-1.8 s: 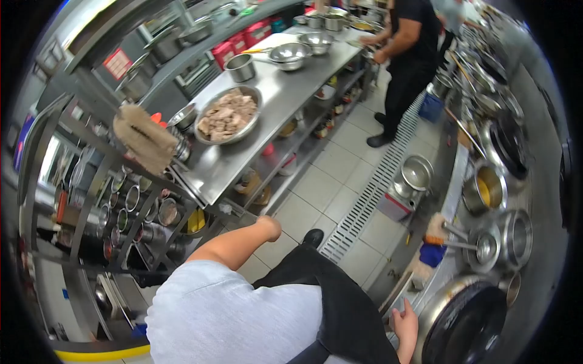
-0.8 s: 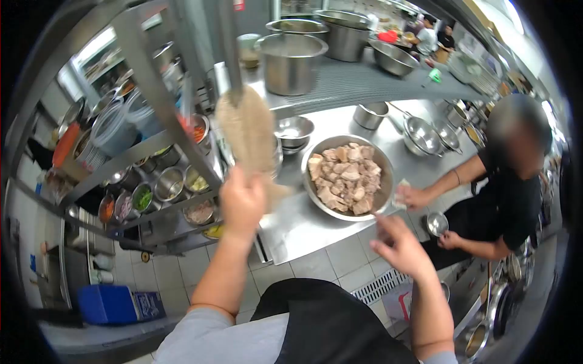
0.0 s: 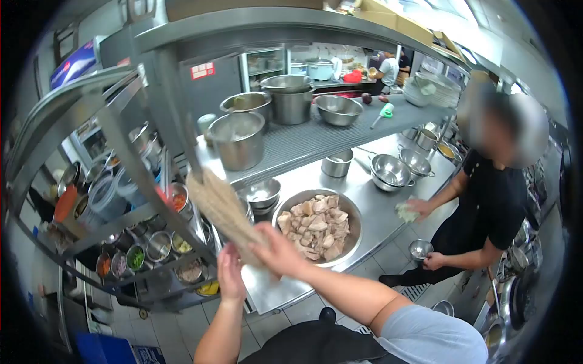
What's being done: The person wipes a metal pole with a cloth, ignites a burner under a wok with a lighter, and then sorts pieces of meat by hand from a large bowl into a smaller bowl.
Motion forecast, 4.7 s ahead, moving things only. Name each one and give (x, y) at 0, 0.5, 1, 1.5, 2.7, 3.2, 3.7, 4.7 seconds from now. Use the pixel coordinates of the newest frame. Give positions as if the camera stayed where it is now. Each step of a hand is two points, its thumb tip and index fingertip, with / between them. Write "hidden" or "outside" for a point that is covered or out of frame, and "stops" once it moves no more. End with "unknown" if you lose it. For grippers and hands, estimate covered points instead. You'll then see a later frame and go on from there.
green long-neck lighter: (384, 113) (384, 113) (377, 112) (446, 196) hidden hidden hidden hidden
left hand: (221, 253)/(230, 241) (236, 211)/(240, 223) (244, 229)/(244, 231) (306, 276)/(307, 274) unknown
right hand: (250, 243)/(251, 226) (363, 175)/(356, 165) (380, 115)/(374, 114) (456, 179)/(452, 183) unknown

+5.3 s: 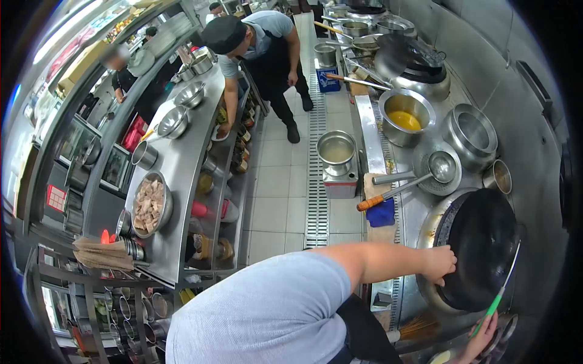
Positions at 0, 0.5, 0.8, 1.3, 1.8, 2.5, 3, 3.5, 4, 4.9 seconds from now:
green long-neck lighter: (495, 305) (386, 233) (181, 149) (95, 170) (95, 168) (91, 177) stops
steel ladle with wooden handle: (419, 180) (419, 180) (419, 180) (419, 180) (419, 180) (450, 180) (474, 145) (480, 138) (498, 165) (473, 190)
left hand: (443, 282)/(447, 271) (384, 247)/(387, 235) (178, 164)/(169, 146) (94, 175)/(89, 169) (86, 165)/(85, 165) (202, 199)/(201, 201) (192, 286)/(189, 289) (224, 281)/(219, 287) (230, 255)/(227, 256) (228, 251)/(224, 254)
right hand: (490, 318)/(495, 310) (387, 251)/(392, 236) (293, 250)/(299, 233) (351, 278)/(359, 275) (365, 233)/(360, 236) (431, 203)/(428, 206) (472, 147)/(472, 150) (486, 138)/(487, 140) (505, 184)/(495, 174) (454, 222)/(449, 225)

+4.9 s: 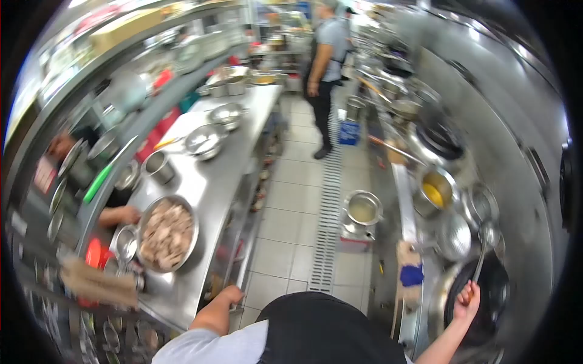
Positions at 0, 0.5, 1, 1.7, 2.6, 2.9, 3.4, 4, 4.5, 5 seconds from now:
beige towel: (98, 282) (98, 282) (98, 282) (98, 282) (100, 274) (104, 280) (102, 296) (111, 297) (106, 290) (103, 286)
steel ladle with wooden handle: (482, 257) (435, 248) stops
left hand: (243, 296)/(237, 298) (241, 323)/(234, 326) (227, 329)/(220, 332) (228, 339)/(220, 339) (94, 280)/(78, 289) (95, 295)/(94, 299) (89, 312)/(87, 295) (122, 301)/(126, 289) (103, 311)/(95, 302) (105, 294)/(113, 279)
right hand: (474, 282)/(470, 284) (418, 256)/(403, 257) (366, 281)/(364, 286) (352, 279)/(356, 281) (300, 275)/(305, 267) (151, 268)/(147, 256) (101, 312)/(101, 296) (121, 313)/(115, 297) (121, 306)/(117, 293) (134, 308)/(123, 295)

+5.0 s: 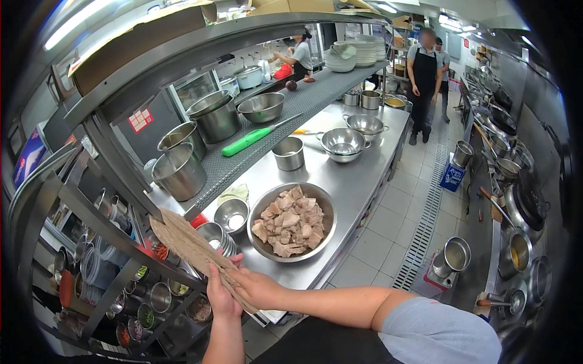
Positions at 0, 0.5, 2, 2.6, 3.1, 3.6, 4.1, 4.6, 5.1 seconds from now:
beige towel: (196, 250) (197, 252) (179, 272) stops
large steel bowl of meat: (291, 221) (291, 221) (301, 212) stops
two-handled steel colander: (343, 142) (343, 142) (343, 142) (343, 142) (343, 142) (338, 162) (331, 169) stops
pale pink meat chunk: hidden hidden hidden hidden hidden hidden hidden (300, 185) (344, 166)
left hand: (207, 264)/(221, 250) (216, 268)/(217, 261) (285, 247)/(271, 251) (284, 246)/(268, 257) (287, 242)/(278, 245) (287, 245)/(267, 245) (294, 191)/(289, 184) (303, 167)/(304, 170) (305, 180)/(295, 177)
right hand: (235, 289)/(226, 270) (258, 298)/(243, 287) (334, 198)/(332, 198) (334, 199)/(332, 202) (336, 185)/(336, 179) (342, 185)/(340, 173) (359, 154)/(358, 149) (356, 171)/(352, 161) (355, 171)/(352, 161)

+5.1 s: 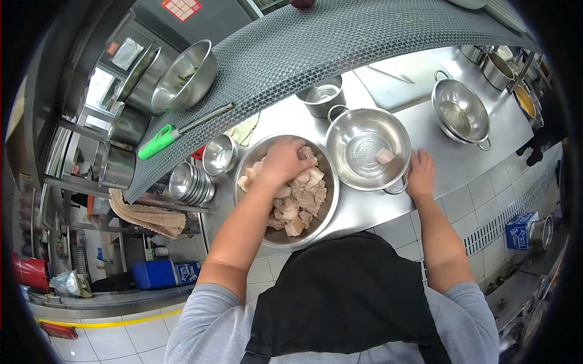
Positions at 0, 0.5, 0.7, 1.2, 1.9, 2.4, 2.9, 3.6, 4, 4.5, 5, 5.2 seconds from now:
small meat chunk: hidden (293, 154) (319, 139) (380, 142) stops
meat chunk with fat and skin: hidden hidden hidden (290, 155) (333, 141) (358, 144) stops
left hand: (308, 156)/(301, 143) (297, 157)/(296, 145) (318, 142)/(312, 133) (292, 160)/(285, 153) (300, 136)/(300, 131) (287, 169)/(292, 159) (296, 159)/(302, 154) (295, 154)/(293, 150) (316, 143)/(312, 137) unknown

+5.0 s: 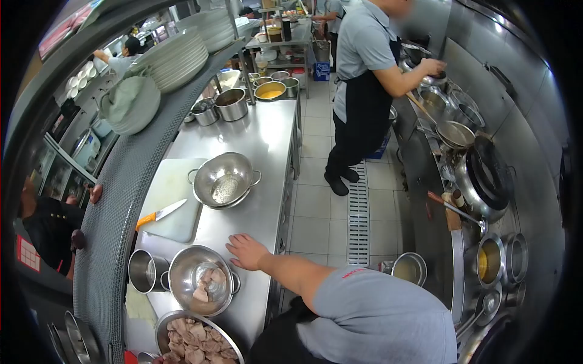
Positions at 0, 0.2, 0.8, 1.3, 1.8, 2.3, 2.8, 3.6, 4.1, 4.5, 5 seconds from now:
large steel bowl of meat: (199, 345) (199, 345) (199, 345) (199, 345) (199, 345) (199, 345) (199, 345) (204, 347) (211, 318) (198, 314) (198, 314)
two-handled steel colander: (200, 280) (200, 280) (200, 280) (200, 280) (200, 280) (200, 280) (200, 280) (204, 270) (208, 227) (203, 227) (203, 227)
pale meat chunk: hidden hidden hidden hidden hidden hidden hidden hidden hidden (179, 323) (191, 292)
right hand: (233, 260)/(228, 244) (232, 260)/(228, 244) (233, 260)/(229, 244) (233, 260)/(230, 245) (233, 260)/(228, 244) (232, 259)/(229, 244) (232, 250)/(230, 240) (208, 242)/(205, 235) (222, 192)/(224, 201) (245, 205)/(236, 199) (246, 208)/(235, 200)

